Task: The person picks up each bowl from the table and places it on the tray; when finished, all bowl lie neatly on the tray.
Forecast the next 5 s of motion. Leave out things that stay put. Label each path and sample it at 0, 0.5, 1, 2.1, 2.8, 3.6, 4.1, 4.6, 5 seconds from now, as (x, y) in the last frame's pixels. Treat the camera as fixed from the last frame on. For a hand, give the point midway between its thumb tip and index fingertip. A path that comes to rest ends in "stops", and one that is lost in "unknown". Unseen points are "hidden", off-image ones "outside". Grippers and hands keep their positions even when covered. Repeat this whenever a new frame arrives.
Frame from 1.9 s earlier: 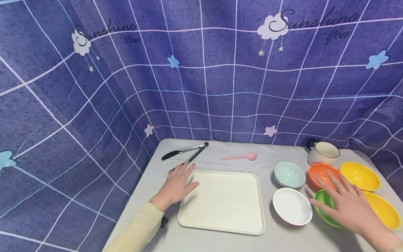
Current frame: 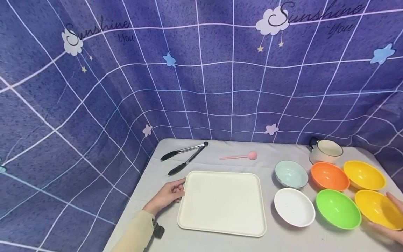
yellow bowl: (380, 209) (378, 204) (376, 199) (266, 173) (214, 179) (193, 175) stops

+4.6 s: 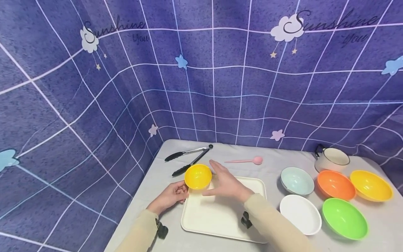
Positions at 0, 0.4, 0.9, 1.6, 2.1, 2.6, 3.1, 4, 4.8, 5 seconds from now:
yellow bowl: (371, 186) (371, 186) (371, 186) (371, 186) (370, 185) (369, 183) (375, 186) (394, 192) (351, 185) (332, 184)
right hand: (202, 176) (235, 172) (292, 176) (365, 178) (366, 181) (366, 182) (373, 185) (386, 190) (342, 185) (324, 182)

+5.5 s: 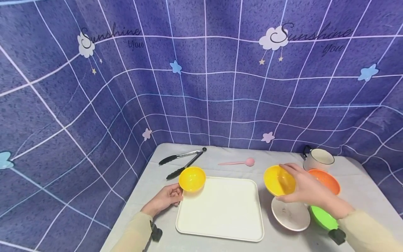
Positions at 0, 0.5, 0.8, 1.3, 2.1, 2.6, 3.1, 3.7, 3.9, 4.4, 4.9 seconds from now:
yellow bowl: (280, 181) (246, 190) (225, 200) (207, 210) (185, 215) stops
right hand: (274, 181) (242, 189) (222, 199) (202, 210) (180, 213) (178, 214) (181, 213) (228, 210) (248, 209) (308, 209) (323, 212)

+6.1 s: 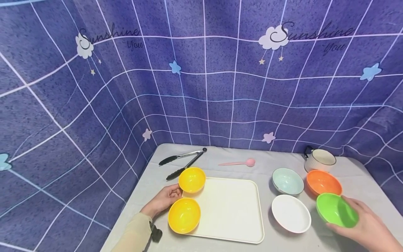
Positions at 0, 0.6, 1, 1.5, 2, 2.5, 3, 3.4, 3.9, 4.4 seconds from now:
green bowl: (337, 211) (309, 191) (276, 182) (239, 180) (221, 183) stops
right hand: (332, 210) (302, 191) (270, 180) (235, 180) (218, 183) (214, 181) (226, 178) (267, 175) (314, 178) (317, 183)

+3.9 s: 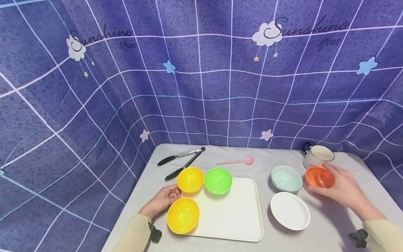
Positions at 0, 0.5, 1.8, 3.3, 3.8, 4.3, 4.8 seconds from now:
orange bowl: (320, 178) (319, 179) (326, 183) (233, 212) (219, 219) stops
right hand: (312, 175) (315, 179) (321, 184) (227, 213) (213, 220) (208, 223) (242, 210)

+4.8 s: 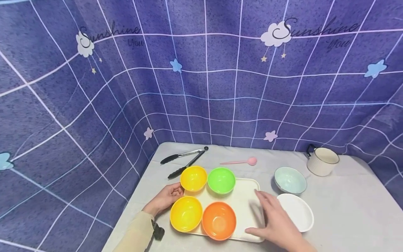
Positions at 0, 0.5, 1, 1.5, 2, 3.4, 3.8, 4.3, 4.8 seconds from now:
white bowl: (295, 213) (292, 212) (292, 212) (291, 212) (290, 212) (253, 220) stops
right hand: (246, 210) (286, 210) (285, 212) (284, 212) (284, 211) (248, 220) (249, 220) (279, 189) (288, 182)

